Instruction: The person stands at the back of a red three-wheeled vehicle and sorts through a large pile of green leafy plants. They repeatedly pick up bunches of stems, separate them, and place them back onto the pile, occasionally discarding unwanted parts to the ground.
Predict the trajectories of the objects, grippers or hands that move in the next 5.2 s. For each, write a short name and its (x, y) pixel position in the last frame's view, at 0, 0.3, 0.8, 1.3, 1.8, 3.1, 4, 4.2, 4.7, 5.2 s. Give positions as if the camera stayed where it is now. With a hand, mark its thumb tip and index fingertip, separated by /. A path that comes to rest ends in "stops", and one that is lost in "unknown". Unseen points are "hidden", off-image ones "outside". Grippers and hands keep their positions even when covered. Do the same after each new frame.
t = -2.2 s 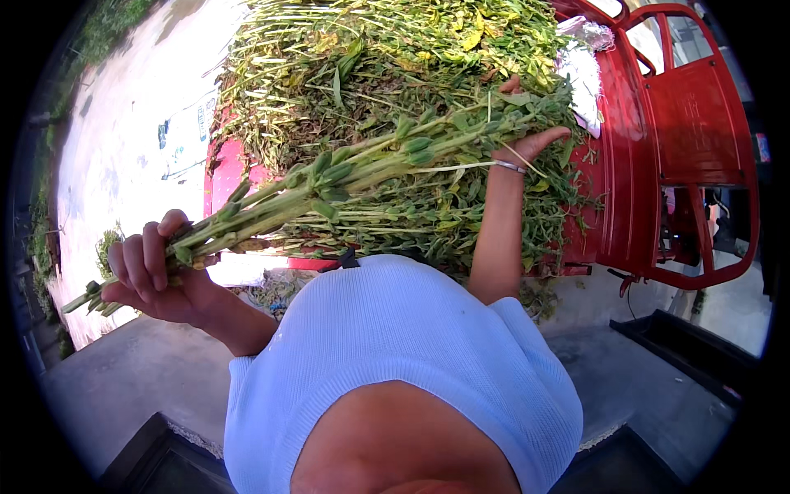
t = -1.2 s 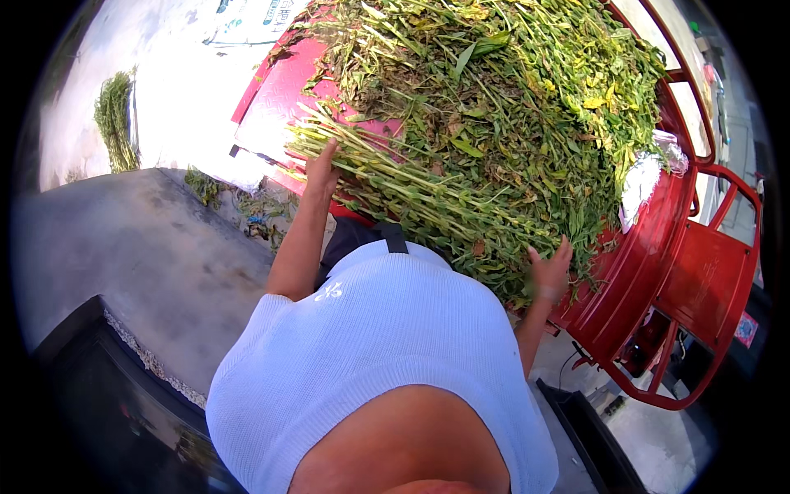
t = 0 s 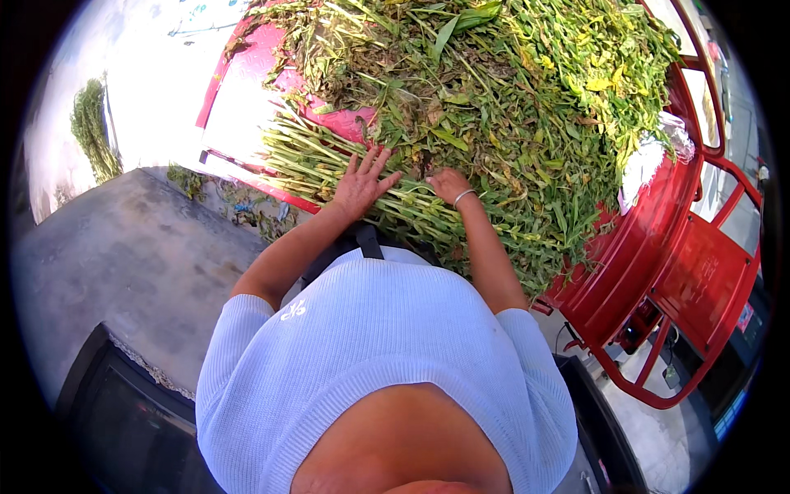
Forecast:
bunch of green sesame stalks: hidden hidden hidden hidden (417, 105) (418, 92) (495, 124) (496, 122) (457, 120) (456, 117)
left hand: (377, 184)/(399, 169) (379, 181)/(397, 167) (380, 180)/(398, 167) (384, 182)/(401, 167) (384, 75)/(408, 78) (343, 37)/(352, 33) (411, 4)/(436, 34) outside (415, 32)/outside (361, 15)/(379, 15)
right hand: (425, 179)/(439, 186) (427, 165)/(440, 156) (521, 148)/(525, 156) (450, 86)/(472, 71) (435, 138)/(439, 110) (453, 129)/(457, 116) (643, 179)/(654, 186) (738, 260)/(737, 262) (485, 143)/(492, 122) (556, 145)/(584, 125)

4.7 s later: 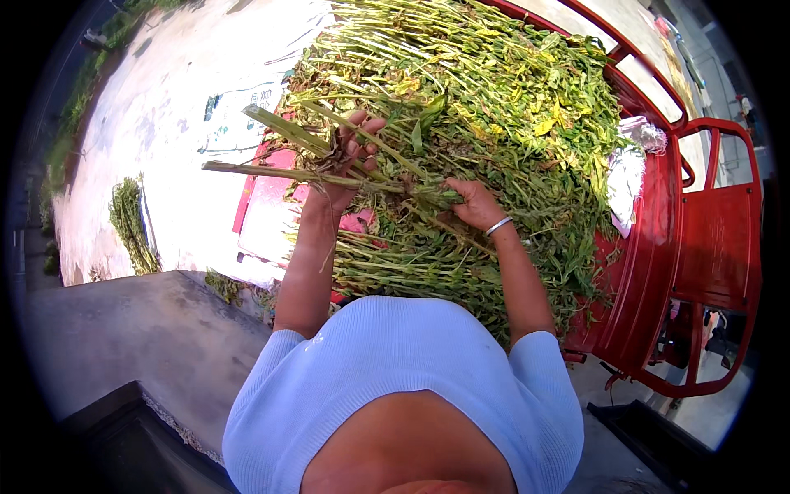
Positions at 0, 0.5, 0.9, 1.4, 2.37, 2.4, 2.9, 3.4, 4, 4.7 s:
bunch of green sesame stalks: (407, 194) (407, 192) (412, 198) (418, 204) (450, 207) (449, 208) (441, 206) (437, 198) (432, 203) (426, 208)
left hand: (354, 143)/(361, 114) (332, 138)/(343, 135) (327, 142)/(349, 130) (331, 140)/(343, 142) (329, 112)/(346, 115) (330, 111)/(346, 114) (336, 118)/(355, 120) (333, 112)/(349, 115) (329, 124)/(343, 124) (341, 135)/(355, 135)
right hand: (442, 208)/(442, 190) (490, 187)/(503, 161) (473, 224)/(491, 198) (469, 223)/(491, 200) (543, 307)/(544, 302) (522, 296)/(523, 292) (473, 224)/(479, 220) (484, 217)/(485, 214) (567, 360)/(572, 363) (448, 189)/(445, 191)

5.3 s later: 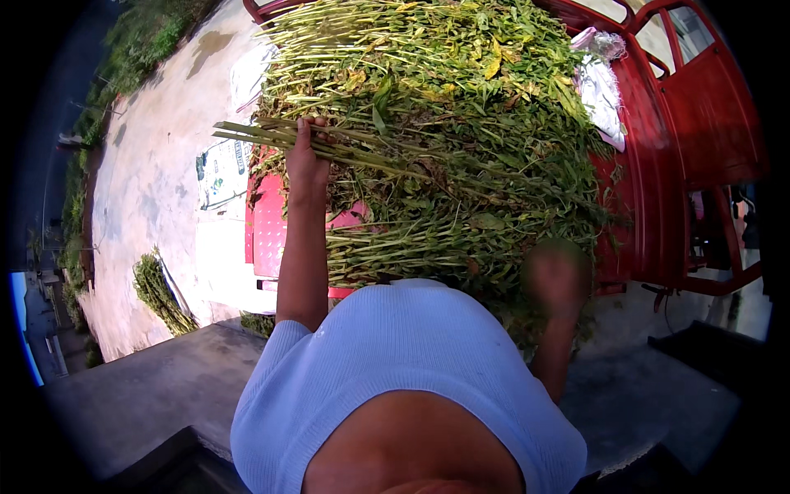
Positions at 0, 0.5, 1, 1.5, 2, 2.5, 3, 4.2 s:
bunch of green sesame stalks: (401, 167) (401, 167) (396, 168) (413, 166) (482, 165) (415, 245) (398, 248) hidden
left hand: (300, 124)/(311, 125) (276, 130)/(287, 130) (282, 128)/(297, 119) (217, 135)/(232, 129) (137, 189)/(149, 197) (311, 243)/(320, 239) (335, 255)/(307, 260) (401, 242)/(407, 226)
right hand: (533, 266)/(526, 264) (631, 289)/(626, 285) (456, 211)/(445, 203) (543, 207)/(489, 177) (673, 249)/(650, 141) (494, 233)/(486, 242) (495, 224)/(490, 243) (429, 229)/(437, 231)

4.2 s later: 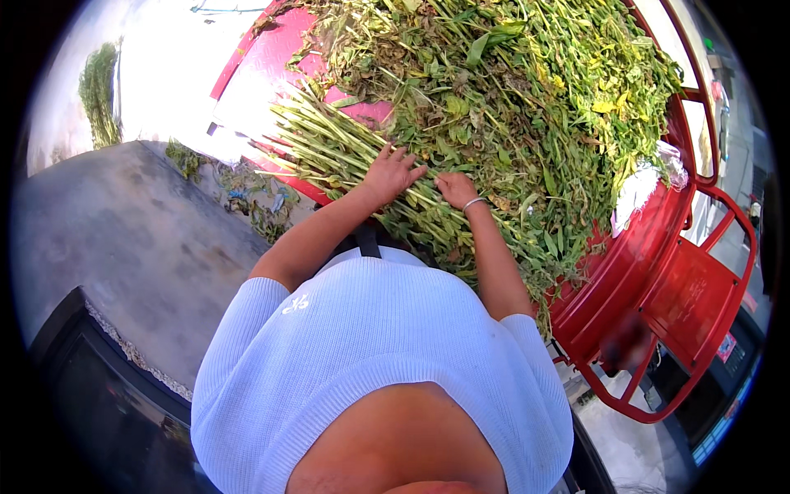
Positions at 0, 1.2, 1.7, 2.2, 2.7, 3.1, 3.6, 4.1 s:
large bundle of sesame stalks: (420, 201) (420, 201) (420, 201) (420, 201) (411, 195) (416, 189) (444, 163) (438, 188)
left hand: (406, 178)/(423, 167) (411, 177)/(413, 173) (391, 189)/(421, 163) (405, 173)/(428, 150) (381, 236)/(375, 223) (390, 237)/(389, 242) (433, 201)/(430, 201) (423, 211)/(425, 210)
right hand: (437, 181)/(441, 186) (453, 160)/(461, 163) (441, 168)/(442, 151) (430, 174)/(432, 169) (431, 174)/(432, 170) (445, 165)/(445, 160) (448, 183)/(451, 178) (469, 190)/(471, 187)

